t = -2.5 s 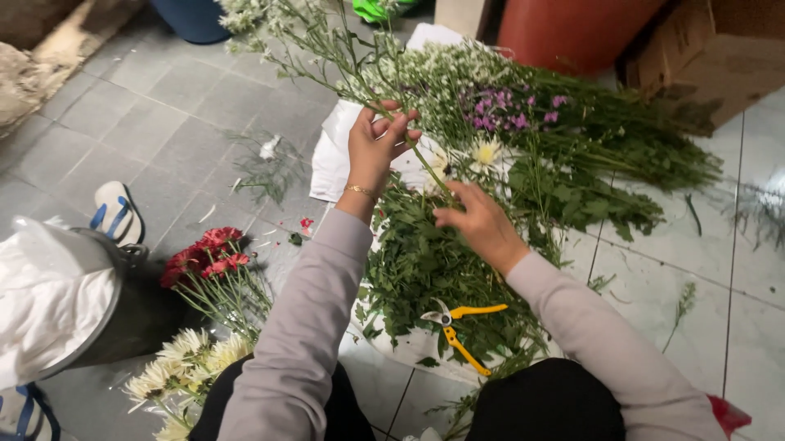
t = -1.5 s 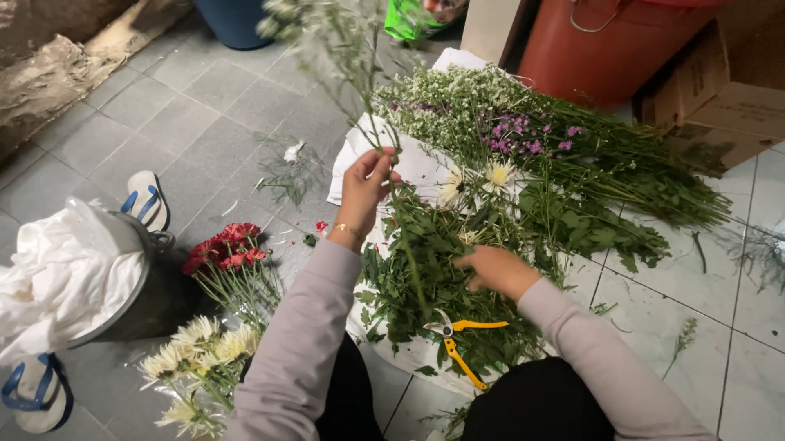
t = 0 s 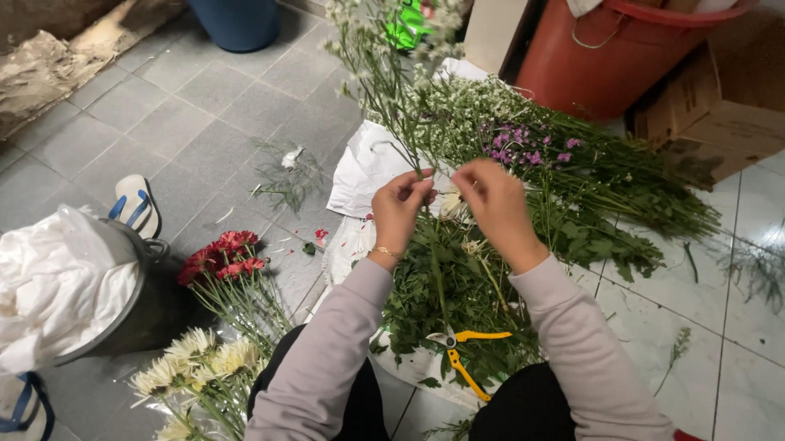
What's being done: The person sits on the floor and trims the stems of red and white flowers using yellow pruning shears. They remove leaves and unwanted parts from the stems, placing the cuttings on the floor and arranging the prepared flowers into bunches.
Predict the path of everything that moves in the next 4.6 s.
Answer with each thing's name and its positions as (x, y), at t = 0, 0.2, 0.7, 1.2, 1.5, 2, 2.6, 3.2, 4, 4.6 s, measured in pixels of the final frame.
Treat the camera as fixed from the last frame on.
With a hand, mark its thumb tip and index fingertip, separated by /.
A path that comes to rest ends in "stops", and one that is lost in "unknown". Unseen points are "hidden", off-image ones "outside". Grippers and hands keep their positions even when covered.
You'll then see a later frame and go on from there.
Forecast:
long stem of small white flowers: (408, 145) (423, 147) (437, 165) (442, 169) (444, 166) (450, 170) (454, 171) (442, 179) (365, 189) (351, 181)
left hand: (431, 182)/(429, 170) (439, 189)/(436, 180) (448, 202)/(446, 196) (452, 208)/(448, 205) (453, 203)/(454, 196) (454, 206)/(447, 202) (450, 205)/(448, 205) (446, 210)/(445, 211) (367, 242)/(365, 243) (331, 227)/(323, 225)
right hand: (449, 180)/(452, 180) (430, 167)/(450, 149) (451, 184)/(454, 180) (457, 200)/(452, 205) (504, 178)/(498, 172) (468, 198)/(469, 192) (477, 177)/(482, 146) (456, 214)/(451, 215) (384, 105)/(386, 75) (404, 120)/(405, 112)

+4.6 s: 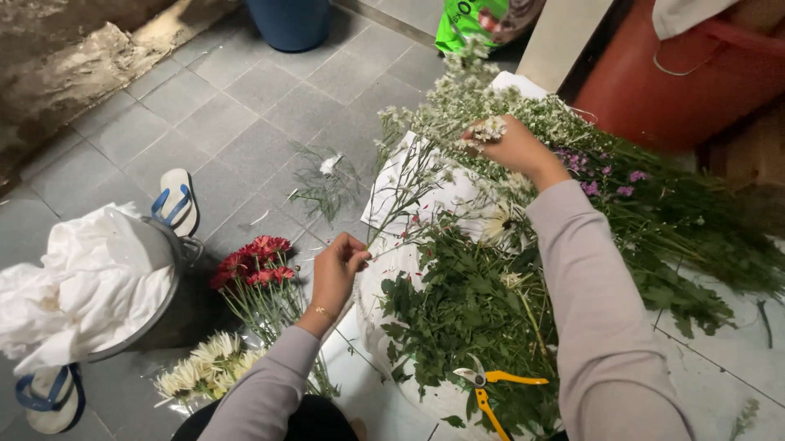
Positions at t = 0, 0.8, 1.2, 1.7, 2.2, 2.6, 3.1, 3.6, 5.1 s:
long stem of small white flowers: (399, 208) (384, 219) (377, 219) (375, 218) (370, 214) (345, 206) (357, 154) (453, 159) (485, 189)
left hand: (371, 253)/(363, 249) (349, 250)/(347, 245) (339, 247)/(336, 243) (339, 245)/(336, 242) (335, 244)/(331, 241) (319, 238)/(313, 234) (365, 205)/(358, 199) (457, 209)/(453, 203) (486, 240)/(478, 232)
right hand: (464, 150)/(465, 140) (492, 113)/(486, 115) (498, 131)/(497, 133) (474, 149)/(478, 145) (531, 119)/(530, 117) (605, 113)/(602, 113) (515, 137)/(533, 100) (500, 167)/(499, 161) (491, 209)/(489, 202)

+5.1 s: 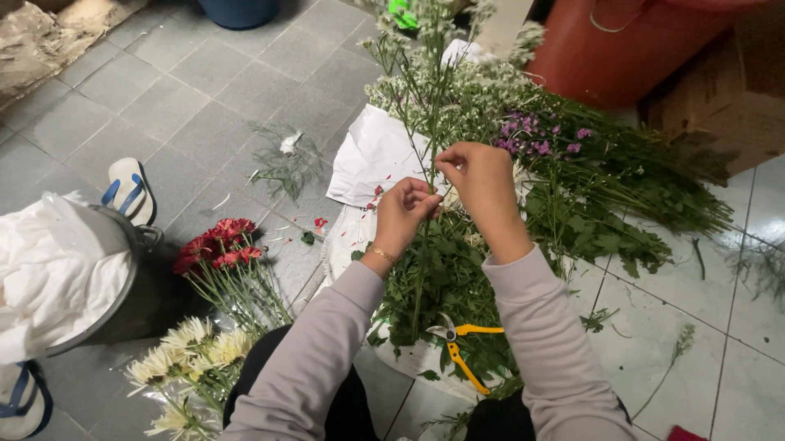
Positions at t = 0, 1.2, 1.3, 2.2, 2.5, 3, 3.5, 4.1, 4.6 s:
long stem of small white flowers: (433, 147) (441, 156) (440, 158) (420, 164) (415, 157) (406, 195) (426, 220) (400, 238) (401, 234)
left hand: (439, 198)/(432, 192) (437, 206)/(434, 201) (437, 207)/(434, 203) (422, 203)/(414, 200) (419, 206)/(409, 201) (400, 242)/(392, 239) (404, 254)/(396, 250) (384, 277)/(375, 273) (387, 279)/(377, 276)
right hand: (439, 165)/(436, 158) (456, 166)/(458, 143) (456, 159)/(457, 148) (442, 229)/(447, 223) (460, 179)/(454, 172) (404, 208)/(412, 205) (451, 236)/(450, 230) (404, 238)/(407, 236) (399, 246)/(403, 238)

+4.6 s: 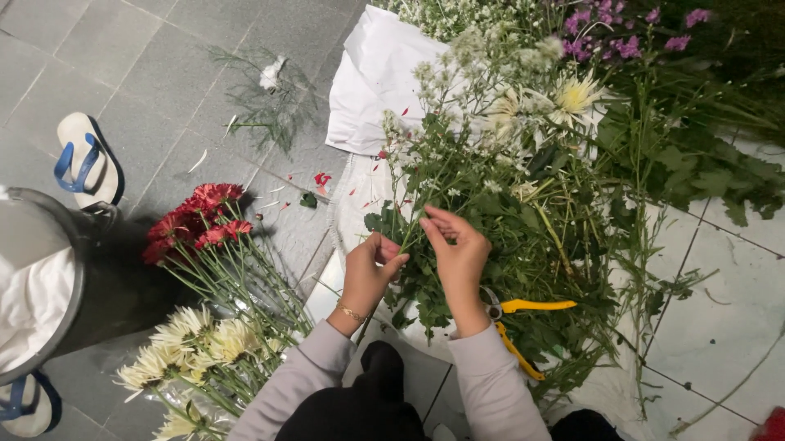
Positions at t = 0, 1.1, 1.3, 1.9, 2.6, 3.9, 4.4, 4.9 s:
long stem of small white flowers: (423, 198) (427, 202) (426, 203) (415, 198) (411, 202) (401, 192) (406, 198) (402, 200)
left hand: (407, 257)/(394, 253) (404, 254)/(393, 251) (404, 254)/(393, 251) (405, 248)/(391, 246) (411, 250)/(401, 248) (398, 242)/(395, 239) (403, 250)/(400, 247) (399, 249)/(397, 246)
right hand: (422, 219)/(426, 208) (447, 204)/(450, 204) (443, 207)/(445, 207) (448, 215)/(443, 206) (414, 225)/(409, 221) (449, 219)/(461, 200) (400, 236)/(403, 233) (406, 241)/(407, 235)

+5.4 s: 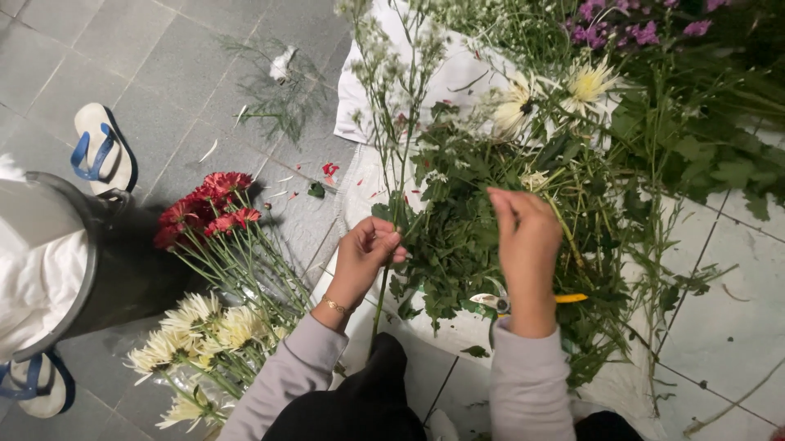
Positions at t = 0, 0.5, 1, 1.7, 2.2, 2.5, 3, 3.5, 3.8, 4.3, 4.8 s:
long stem of small white flowers: (401, 186) (423, 198) (423, 201) (415, 197) (408, 196) (411, 196) (409, 191) (409, 191) (425, 200) stops
left hand: (397, 236)/(396, 233) (413, 252)/(411, 249) (412, 250)/(411, 249) (409, 249)/(406, 248) (405, 247)/(403, 244) (407, 250)/(404, 247) (400, 246)/(399, 245) (394, 239)/(398, 240) (405, 246)/(410, 248) stops
right hand: (495, 199)/(490, 196) (437, 151)/(446, 147) (436, 174)/(435, 174) (437, 152)/(442, 156) (421, 168)/(416, 162) (423, 176)/(423, 176) (523, 144)/(510, 143) (547, 155)/(545, 148) (445, 168)/(458, 154) (441, 169)/(446, 174) (436, 177)/(445, 152)

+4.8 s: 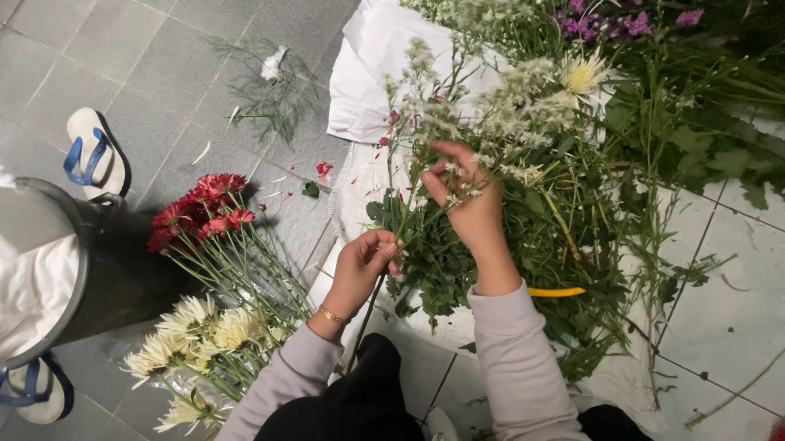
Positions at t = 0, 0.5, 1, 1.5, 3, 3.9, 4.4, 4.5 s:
long stem of small white flowers: (411, 196) (408, 197) (406, 198) (403, 193) (389, 189) stops
right hand: (424, 173)/(433, 147) (417, 183)/(424, 174) (424, 188)/(412, 185) (418, 200)/(411, 199) (407, 200)/(416, 187) (428, 192)/(430, 184) (455, 188)/(438, 165) (450, 194)/(433, 170)

